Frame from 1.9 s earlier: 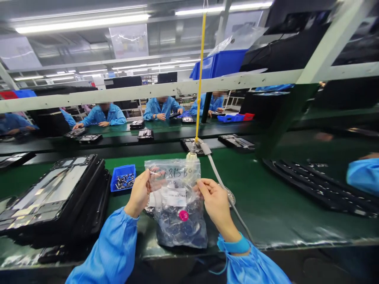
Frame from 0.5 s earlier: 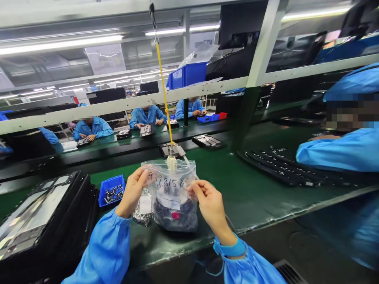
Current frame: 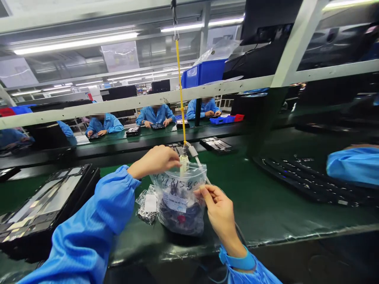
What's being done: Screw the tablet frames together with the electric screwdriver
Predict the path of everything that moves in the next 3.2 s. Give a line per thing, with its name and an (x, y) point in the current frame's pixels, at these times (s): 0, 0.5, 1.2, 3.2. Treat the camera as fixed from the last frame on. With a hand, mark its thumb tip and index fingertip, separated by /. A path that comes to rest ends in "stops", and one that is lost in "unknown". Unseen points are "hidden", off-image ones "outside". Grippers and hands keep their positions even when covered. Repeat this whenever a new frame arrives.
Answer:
large clear zip bag with handwriting: (180, 200) (187, 198) (179, 205) (173, 213)
left hand: (178, 161)/(178, 164) (155, 212)/(148, 189) (148, 205)/(143, 194) (138, 166)/(135, 177)
right hand: (202, 186)/(198, 189) (210, 197)/(205, 195) (174, 230)/(184, 197) (178, 222)/(179, 199)

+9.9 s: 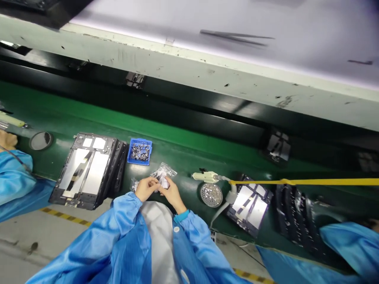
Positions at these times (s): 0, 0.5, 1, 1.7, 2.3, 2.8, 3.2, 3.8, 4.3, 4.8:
small clear parts bag: (162, 182) (160, 188) (160, 190) (158, 186) (151, 177) (142, 161) (142, 158) (180, 173) (178, 168) (178, 168)
small clear parts bag: (167, 171) (167, 171) (167, 171) (167, 171) (167, 171) (167, 171) (167, 171) (167, 175) (163, 179) (163, 188)
left hand: (162, 184)/(158, 184) (160, 185)/(161, 185) (160, 189)/(163, 187) (152, 183)/(153, 188) (147, 173)/(156, 170) (137, 159)/(150, 160) (143, 170)/(148, 175) (165, 172)/(164, 162) (161, 174)/(163, 169) (159, 186)/(160, 191)
right hand: (156, 186)/(161, 177) (162, 184)/(159, 184) (160, 185)/(160, 188) (161, 190)/(162, 193) (154, 165)/(154, 172) (149, 164)/(148, 167) (150, 154)/(150, 158) (182, 189)/(178, 185) (170, 178)/(168, 182) (167, 185)/(164, 187)

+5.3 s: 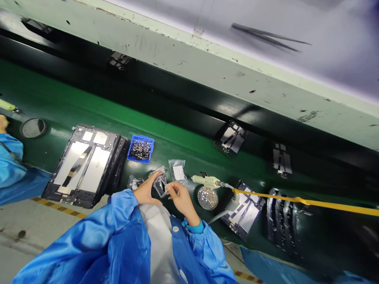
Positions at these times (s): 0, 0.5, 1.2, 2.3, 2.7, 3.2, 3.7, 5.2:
small clear parts bag: (160, 184) (154, 171) (140, 151) (177, 181) (176, 181) (173, 190) (172, 194) (172, 194)
small clear parts bag: hidden hidden hidden hidden hidden (158, 167) (154, 173) (159, 182)
left hand: (160, 205)/(162, 172) (148, 158)/(156, 163) (134, 154)/(144, 153) (166, 167)/(161, 169) (163, 169)/(163, 167) (159, 169)/(157, 171) (159, 174)/(151, 172) (166, 175)/(155, 179)
right hand: (166, 185)/(165, 189) (161, 176)/(160, 183) (150, 148)/(155, 157) (186, 185)/(181, 193) (187, 187)/(183, 192) (183, 190)/(182, 184) (167, 174)/(163, 172) (161, 179)/(157, 185)

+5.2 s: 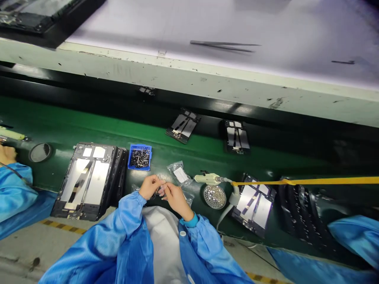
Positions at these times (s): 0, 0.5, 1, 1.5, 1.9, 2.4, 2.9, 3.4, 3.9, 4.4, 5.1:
small clear parts bag: (161, 188) (155, 183) (146, 172) (126, 164) (152, 181) stops
small clear parts bag: (149, 194) (149, 194) (145, 195) (148, 197) (148, 194) (151, 196) (152, 200) (151, 197) (153, 199) (154, 201) (142, 165)
left hand: (167, 180)/(158, 186) (157, 181)/(151, 184) (145, 190)/(142, 195) (140, 201)/(138, 205) (147, 197)/(147, 199) (155, 197)/(154, 200) (155, 198)/(151, 203) (150, 200)/(148, 203) (154, 199)/(156, 200) (149, 193)/(148, 197) (138, 160)/(148, 160)
right hand: (163, 185)/(161, 191) (166, 180)/(165, 181) (162, 165)/(165, 165) (146, 155)/(153, 158) (170, 177)/(175, 175) (152, 195)/(151, 198) (155, 197)/(151, 201) (156, 201)/(153, 204) (159, 200)/(155, 203) (155, 203)/(164, 215) (148, 175)/(146, 169)

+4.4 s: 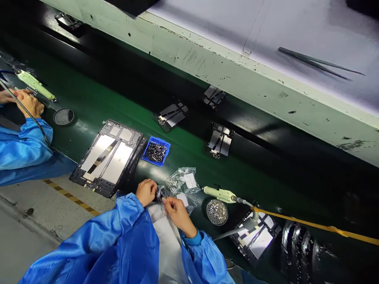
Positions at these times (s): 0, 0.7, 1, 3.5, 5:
small clear parts bag: (162, 194) (158, 156) (158, 151) hidden hidden
black tablet frame with silver panels: (108, 158) (108, 158) (108, 158) (192, 139) (264, 229)
left hand: (157, 185)/(155, 188) (154, 150)/(164, 154) (147, 157)/(160, 162) (185, 136)/(179, 130) outside/(237, 278)
right hand: (163, 197)/(168, 210) (161, 168)/(161, 162) (166, 151)/(163, 151) (206, 152)/(196, 149) (275, 258)/(272, 258)

